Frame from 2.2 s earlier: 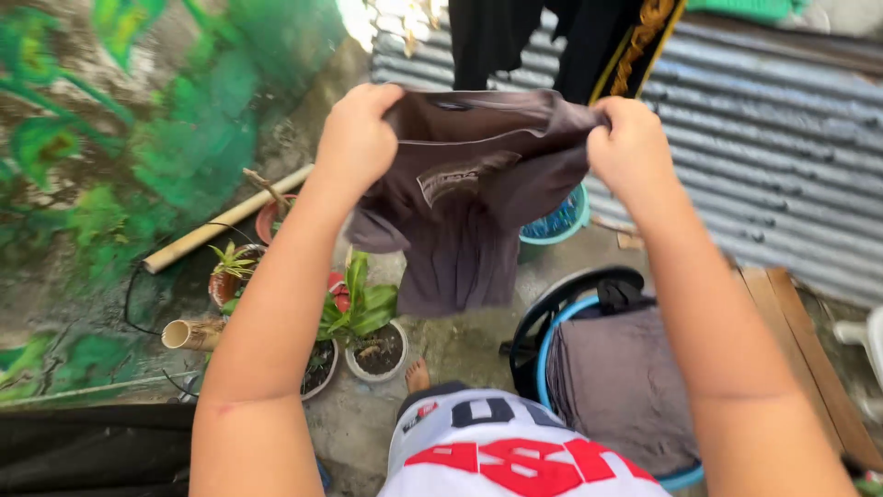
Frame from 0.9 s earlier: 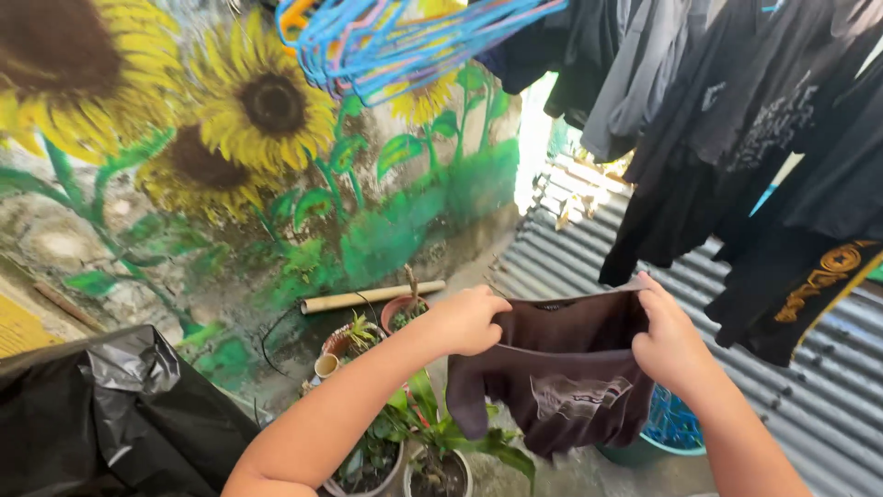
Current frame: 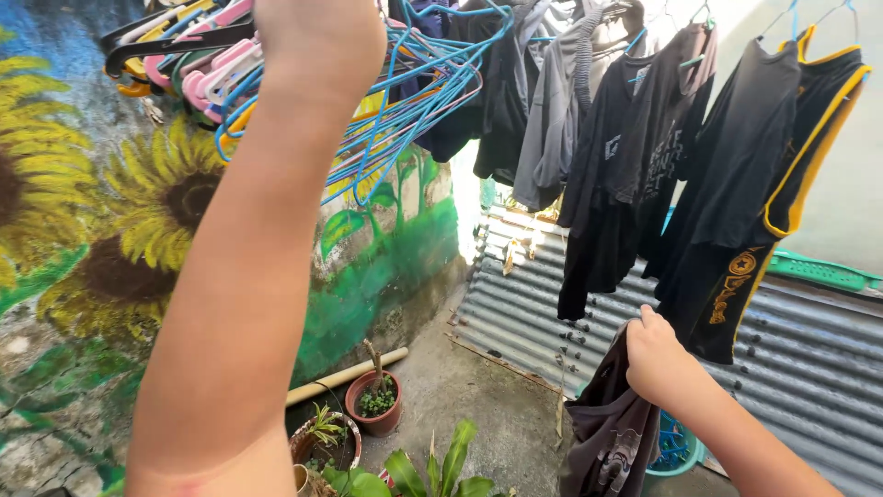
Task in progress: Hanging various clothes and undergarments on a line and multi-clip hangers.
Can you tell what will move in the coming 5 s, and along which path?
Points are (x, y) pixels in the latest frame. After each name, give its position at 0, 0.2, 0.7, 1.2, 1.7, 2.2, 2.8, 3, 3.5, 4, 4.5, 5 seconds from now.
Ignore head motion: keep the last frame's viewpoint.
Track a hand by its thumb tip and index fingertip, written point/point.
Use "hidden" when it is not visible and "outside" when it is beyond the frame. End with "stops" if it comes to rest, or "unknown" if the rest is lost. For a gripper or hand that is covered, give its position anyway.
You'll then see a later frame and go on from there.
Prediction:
dark gray T-shirt with white print: (611, 435) (610, 420) (595, 401) (586, 417) (612, 435) (569, 425) (582, 411) (617, 408) (664, 376) (784, 313) outside (849, 184)
blue wire clothes hanger: hidden (453, 84) (465, 325) (546, 319) (580, 336) (619, 353) (601, 320) (607, 291) (727, 260) outside outside outside
right hand: (645, 362)/(637, 329) (644, 353)/(637, 321) (647, 349)/(636, 318) (575, 302)/(596, 310) (640, 333)/(602, 300) (677, 367)/(644, 342) (745, 408)/(736, 383) (840, 390)/(836, 383) (829, 288)/(828, 288) (865, 210)/outside (853, 214)/outside (862, 151)/outside

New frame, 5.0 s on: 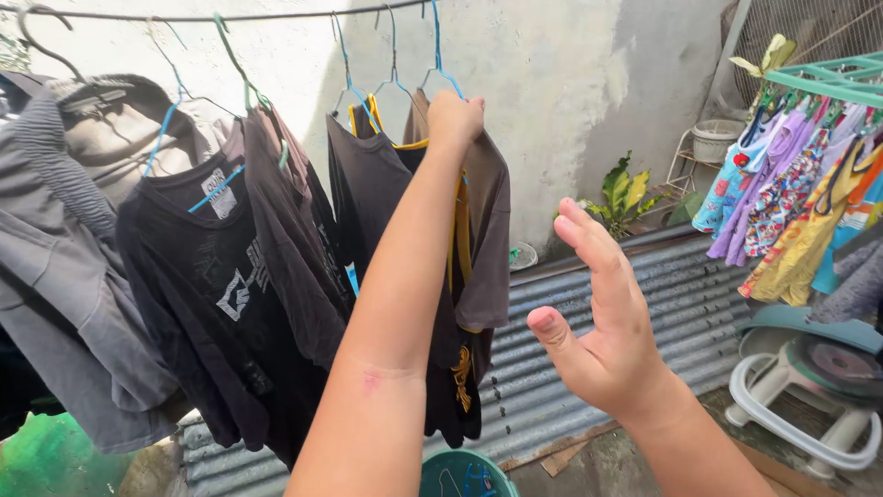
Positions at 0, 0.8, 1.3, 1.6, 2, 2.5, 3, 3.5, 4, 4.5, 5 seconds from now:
left hand: (480, 99)/(465, 108) outside outside outside outside outside outside outside outside outside outside
right hand: (532, 312)/(566, 225) outside outside outside outside outside outside outside outside outside outside

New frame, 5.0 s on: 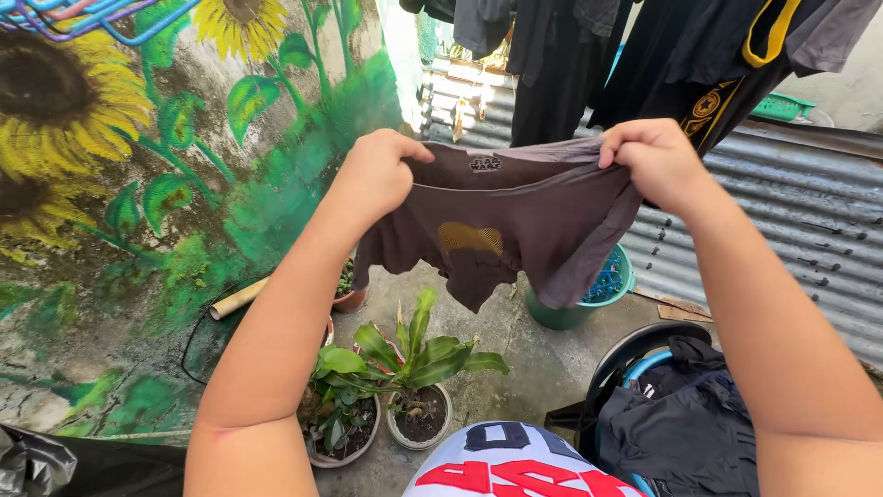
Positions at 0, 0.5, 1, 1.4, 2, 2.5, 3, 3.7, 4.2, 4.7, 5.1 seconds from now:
gray T-shirt with yellow print: (497, 221) (494, 238) (489, 207) (471, 251) (534, 240) (506, 200) (484, 212) (555, 248) (537, 268) (580, 308) (567, 314)
blue wire clothes hanger: hidden hidden hidden hidden hidden outside (273, 66) (358, 180) (546, 171) (626, 218) (626, 220)
left hand: (397, 168)/(430, 153) (384, 171)/(416, 144) (417, 268)/(430, 251) (396, 199)/(419, 180) outside outside (145, 36)/outside (299, 195)/(319, 150) (511, 170)/(495, 157) (475, 252)/(496, 229) (556, 236)/(579, 200)
right hand: (611, 156)/(608, 161) (604, 168)/(578, 158) (551, 271)/(545, 252) (562, 182)/(549, 154) (552, 142)/(527, 94) (537, 83)/(514, 22) (562, 73)/outside (590, 153)/(570, 72) (539, 165)/(536, 161) (635, 197)/(646, 200) (617, 217)/(633, 208)

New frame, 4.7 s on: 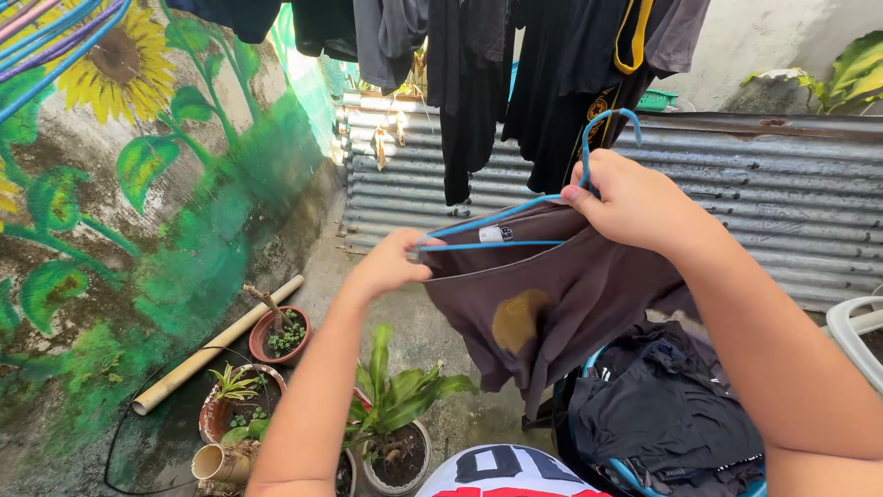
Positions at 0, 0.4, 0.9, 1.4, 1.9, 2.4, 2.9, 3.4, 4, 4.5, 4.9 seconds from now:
gray T-shirt with yellow print: (538, 304) (528, 312) (484, 280) (550, 250) (619, 163) (711, 105) outside (718, 17) hidden hidden hidden
blue wire clothes hanger: (559, 214) (561, 216) (490, 182) (593, 114) outside outside outside outside hidden hidden hidden
black HEAD boxer briefs: (662, 414) (662, 414) (662, 414) (662, 414) (662, 414) (662, 414) (662, 414) (662, 414) (662, 414) (681, 416) (637, 296)
left hand: (429, 272)/(445, 246) (504, 243)/(517, 206) (446, 163)/(448, 171) (535, 90)/(536, 105) (612, 24)/(621, 31) outside outside outside (652, 303)/(664, 293) (630, 377)/(647, 345) (619, 272)/(624, 280)
right hand: (564, 194)/(573, 195) (553, 216)/(564, 205) (621, 248)/(620, 222) (679, 133)/(693, 126) outside outside outside outside (657, 368)/(690, 347) (634, 354)/(642, 355) (686, 290)/(728, 278)

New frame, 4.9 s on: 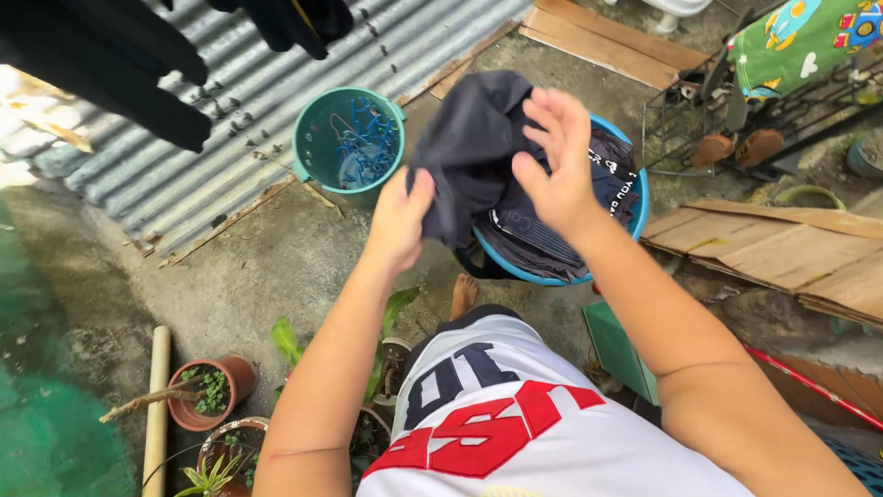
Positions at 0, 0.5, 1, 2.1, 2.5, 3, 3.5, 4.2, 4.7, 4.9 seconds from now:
black HEAD boxer briefs: (469, 152) (440, 258) (412, 130) outside outside outside outside outside outside outside
left hand: (435, 176)/(446, 172) (404, 201)/(407, 177) (384, 102)/(396, 77) outside outside outside outside outside outside outside
right hand: (511, 167)/(543, 118) (468, 250)/(466, 220) (552, 242)/(555, 224) outside outside outside outside outside unknown

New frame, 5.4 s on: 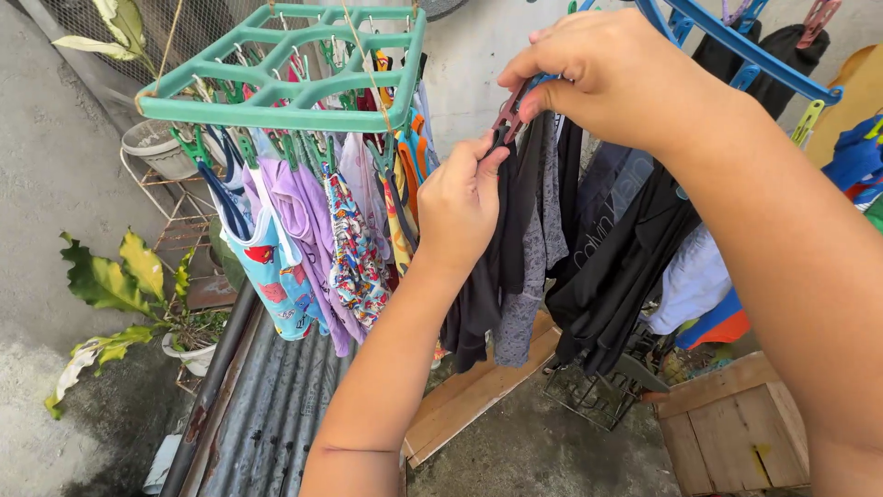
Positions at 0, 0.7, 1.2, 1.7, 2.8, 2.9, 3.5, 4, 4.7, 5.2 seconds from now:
black HEAD boxer briefs: (483, 269) (524, 309) (746, 240) (746, 240) (746, 240) (746, 240) (746, 240) (746, 240) hidden hidden
blue multi-clip hanger: (676, 21) outside outside outside outside outside outside (658, 37) hidden hidden
left hand: (499, 149)/(486, 141) (567, 179)/(547, 176) (521, 111)/(523, 112) outside outside outside (639, 33)/outside (614, 255)/(575, 173) (626, 433)/(629, 370) outside
right hand: (523, 112)/(517, 81) (591, 119)/(592, 38) (733, 58)/(684, 58) outside outside outside (781, 106)/(819, 52) (626, 415)/(649, 392) outside outside

